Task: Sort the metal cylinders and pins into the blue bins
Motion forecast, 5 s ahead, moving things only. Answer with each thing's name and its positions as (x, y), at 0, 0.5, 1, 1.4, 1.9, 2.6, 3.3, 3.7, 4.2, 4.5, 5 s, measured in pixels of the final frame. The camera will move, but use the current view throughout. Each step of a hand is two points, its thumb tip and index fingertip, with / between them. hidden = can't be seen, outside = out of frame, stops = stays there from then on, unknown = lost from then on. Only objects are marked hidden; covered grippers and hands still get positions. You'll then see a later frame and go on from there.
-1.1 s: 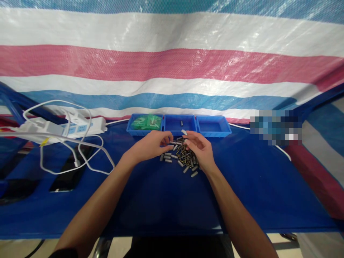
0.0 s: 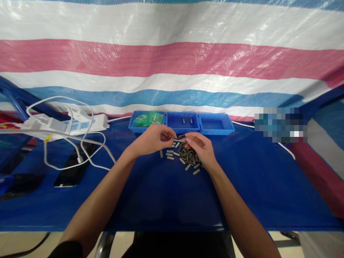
silver metal cylinder: (161, 153) (161, 153) (161, 153) (161, 153) (161, 153) (169, 148) (177, 143) (181, 138) (182, 137) (184, 139) (185, 136)
left hand: (173, 142)/(176, 140) (181, 134)/(177, 133) (184, 136)/(178, 142) (184, 142)/(181, 142) (182, 142)/(181, 141) (161, 154)/(166, 151) (180, 147)/(182, 145) (184, 136)/(180, 138) (184, 136)/(179, 133) (186, 140)/(181, 138) (177, 137)/(180, 138)
right hand: (186, 139)/(185, 136) (185, 142)/(184, 134) (184, 143)/(183, 136) (184, 142)/(182, 139) (183, 143)/(182, 140) (190, 138)/(192, 127) (187, 139)/(187, 136) stops

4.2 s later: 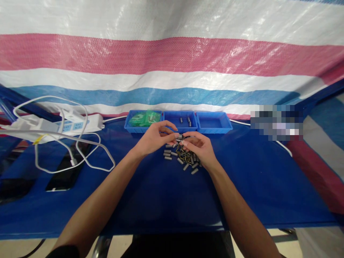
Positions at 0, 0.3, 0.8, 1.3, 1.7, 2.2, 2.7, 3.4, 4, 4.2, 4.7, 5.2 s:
left hand: (182, 136)/(177, 132) (183, 140)/(178, 137) (175, 137)/(178, 138) (165, 143)/(173, 143) (166, 141)/(168, 143) (166, 141)/(170, 141) (179, 135)/(180, 135) (181, 136)/(180, 137) (168, 144)/(174, 149) (168, 144)/(171, 147) (175, 139)/(177, 138) (182, 132)/(180, 135)
right hand: (182, 144)/(183, 136) (183, 142)/(182, 137) (185, 139)/(183, 135) (184, 140)/(182, 132) (184, 140)/(183, 133) (185, 140)/(182, 134) (183, 140)/(183, 135) (183, 141)/(182, 139) (189, 136)/(187, 132) (188, 136)/(186, 133) (187, 137)/(186, 135) (184, 141)/(184, 135)

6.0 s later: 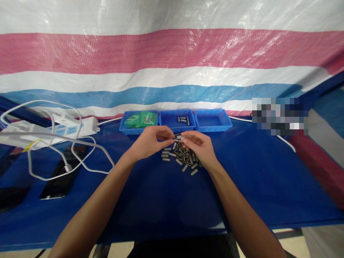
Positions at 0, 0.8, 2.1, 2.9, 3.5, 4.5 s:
left hand: (175, 143)/(174, 141) (166, 149)/(171, 149) (179, 140)/(177, 136) (177, 142)/(174, 140) (169, 160)/(170, 154) (167, 147)/(165, 148)
right hand: (182, 140)/(181, 136) (182, 139)/(180, 134) (180, 142)/(179, 136) (181, 141)/(181, 139) (189, 135)/(188, 128) (187, 136)/(186, 131)

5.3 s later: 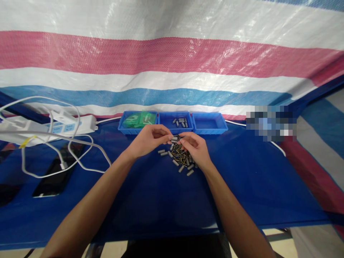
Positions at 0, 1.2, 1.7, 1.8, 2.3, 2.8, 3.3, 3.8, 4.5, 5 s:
left hand: (176, 139)/(172, 138) (176, 143)/(172, 138) (172, 138)/(169, 138) (170, 140)/(167, 142) (165, 153)/(169, 151) (169, 146)/(171, 144) (175, 139)/(171, 135) (177, 142)/(173, 135) (177, 138)/(172, 135) (178, 145)/(174, 138)

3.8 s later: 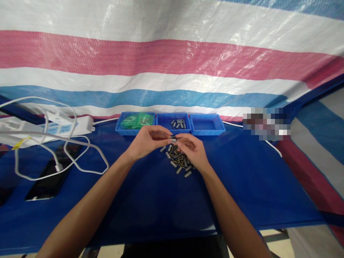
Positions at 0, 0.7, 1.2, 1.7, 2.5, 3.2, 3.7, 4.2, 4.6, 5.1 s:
silver metal cylinder: hidden hidden hidden hidden hidden (168, 138) (171, 138) (174, 141) (173, 142) (179, 132)
left hand: (174, 144)/(171, 136) (175, 140)/(170, 136) (176, 146)/(172, 139) (165, 152)/(166, 148) (166, 145)/(171, 141) (173, 137)/(168, 138) (173, 142)/(168, 139) (176, 144)/(169, 141) (176, 146)/(170, 142) (163, 137)/(164, 139)
right hand: (176, 143)/(176, 138) (175, 146)/(175, 138) (177, 143)/(175, 139) (178, 142)/(177, 132) (179, 141)/(177, 136) (178, 141)/(177, 137) (177, 143)/(176, 138) (175, 145)/(175, 140) (176, 144)/(174, 140) (180, 140)/(179, 132)

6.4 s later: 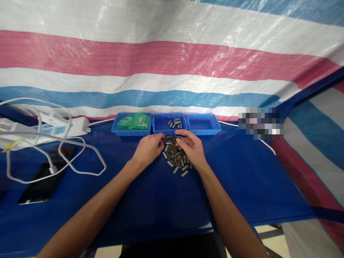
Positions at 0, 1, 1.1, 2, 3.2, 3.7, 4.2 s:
thin metal pin: hidden (169, 142) (170, 143) (174, 138) (201, 124) stops
left hand: (161, 143)/(165, 140) (170, 147)/(165, 140) (170, 146)/(167, 141) (172, 140)/(172, 138) (165, 144)/(172, 141) (162, 143)/(167, 130) (161, 142)/(169, 127)
right hand: (176, 139)/(176, 133) (171, 145)/(171, 144) (171, 146)/(173, 145) (177, 141)/(177, 140) (193, 136)/(190, 128) stops

